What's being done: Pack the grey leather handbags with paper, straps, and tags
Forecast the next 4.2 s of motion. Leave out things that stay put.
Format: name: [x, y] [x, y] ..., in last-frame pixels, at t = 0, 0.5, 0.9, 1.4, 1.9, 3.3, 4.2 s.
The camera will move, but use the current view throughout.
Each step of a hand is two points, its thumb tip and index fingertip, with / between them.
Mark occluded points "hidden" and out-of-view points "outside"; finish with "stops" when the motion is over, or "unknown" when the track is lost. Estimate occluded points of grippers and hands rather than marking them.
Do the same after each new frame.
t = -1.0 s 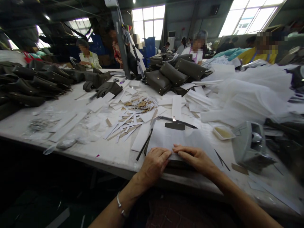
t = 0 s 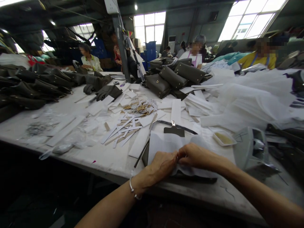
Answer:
thin white paper sheet: [177, 152] [177, 153] [177, 152] [178, 155] [177, 158] [179, 160] [178, 162]
left hand: [175, 159]/[175, 159] [178, 168]/[180, 157] [179, 171]/[177, 166] [179, 168]/[176, 159] [173, 147]/[174, 145] [167, 139]/[168, 140] [175, 151]/[178, 158]
right hand: [183, 161]/[179, 165] [178, 159]/[178, 162] [179, 162]/[181, 167] [178, 145]/[174, 146] [177, 144]/[175, 145] [189, 130]/[184, 132] [177, 151]/[183, 153]

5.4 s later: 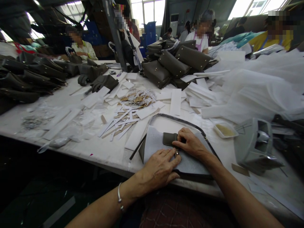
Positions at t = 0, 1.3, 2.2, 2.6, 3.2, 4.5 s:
white rectangular foam pad: hidden hidden hidden [203, 96] [178, 155] [179, 154]
translucent white wrapping sheet: hidden hidden hidden hidden [221, 118] [208, 122]
left hand: [179, 178]/[181, 159] [171, 164]/[178, 159] [179, 162]/[183, 160] unknown
right hand: [174, 141]/[180, 144] [177, 152]/[174, 151] [212, 113]/[205, 110] [212, 107]/[209, 106] [195, 161]/[179, 150] [179, 168]/[178, 148]

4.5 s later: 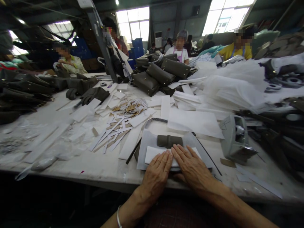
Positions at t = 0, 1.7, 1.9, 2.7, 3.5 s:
white rectangular foam pad: [172, 156] [173, 156] [174, 157] [174, 157] [165, 149]
white foam tube: hidden hidden [247, 204] [169, 173] [167, 164]
left hand: [168, 168]/[173, 155] [168, 170]/[177, 158] [169, 166]/[176, 159] [173, 168]/[179, 156] [164, 159]/[172, 150]

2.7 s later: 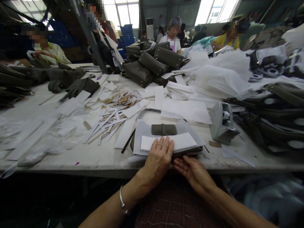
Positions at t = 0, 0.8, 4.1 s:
grey leather handbag: [165, 141] [161, 139] [153, 140]
thin white paper sheet: [165, 139] [160, 134] [152, 139]
white rectangular foam pad: [169, 142] [160, 135] [152, 143]
white foam tube: [164, 157] [162, 149] hidden
left hand: [168, 153]/[173, 142] [159, 144]/[166, 136] [153, 152]/[158, 145]
right hand: [179, 153]/[182, 155] [180, 152]/[171, 149] [178, 118]/[173, 111]

